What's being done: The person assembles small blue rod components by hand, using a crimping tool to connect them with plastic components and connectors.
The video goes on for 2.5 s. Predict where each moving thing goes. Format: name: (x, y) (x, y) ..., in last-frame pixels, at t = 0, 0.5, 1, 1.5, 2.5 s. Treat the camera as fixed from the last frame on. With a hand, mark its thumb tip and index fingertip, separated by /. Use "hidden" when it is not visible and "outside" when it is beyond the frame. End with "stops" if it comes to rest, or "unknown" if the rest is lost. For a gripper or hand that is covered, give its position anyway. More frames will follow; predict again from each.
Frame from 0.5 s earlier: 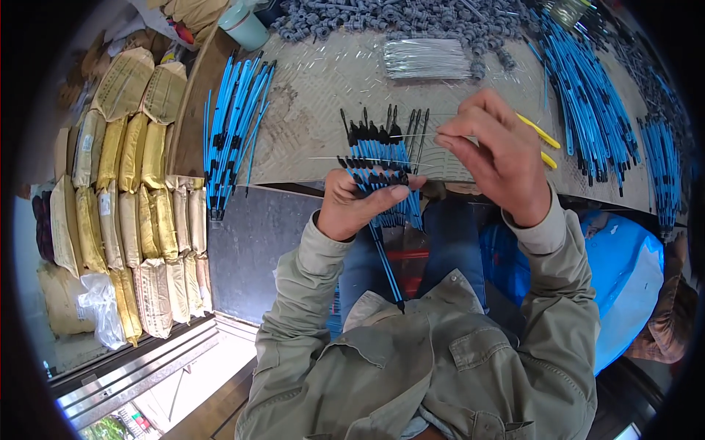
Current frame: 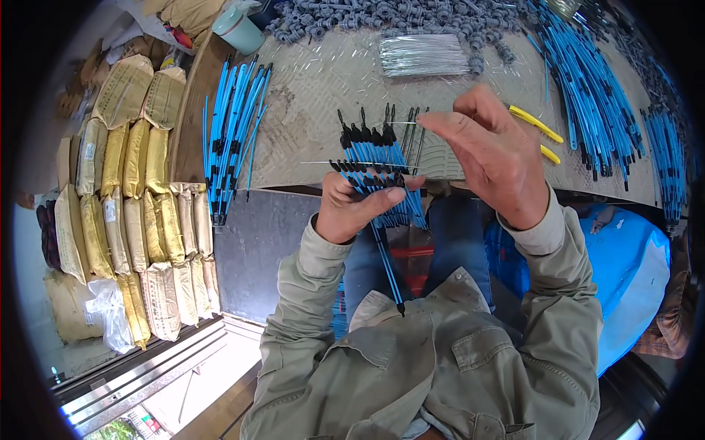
right hand: (455, 135)/(433, 118) (445, 138)/(436, 126) (447, 142)/(435, 131) (442, 139)/(399, 120) (420, 144)/(399, 136)

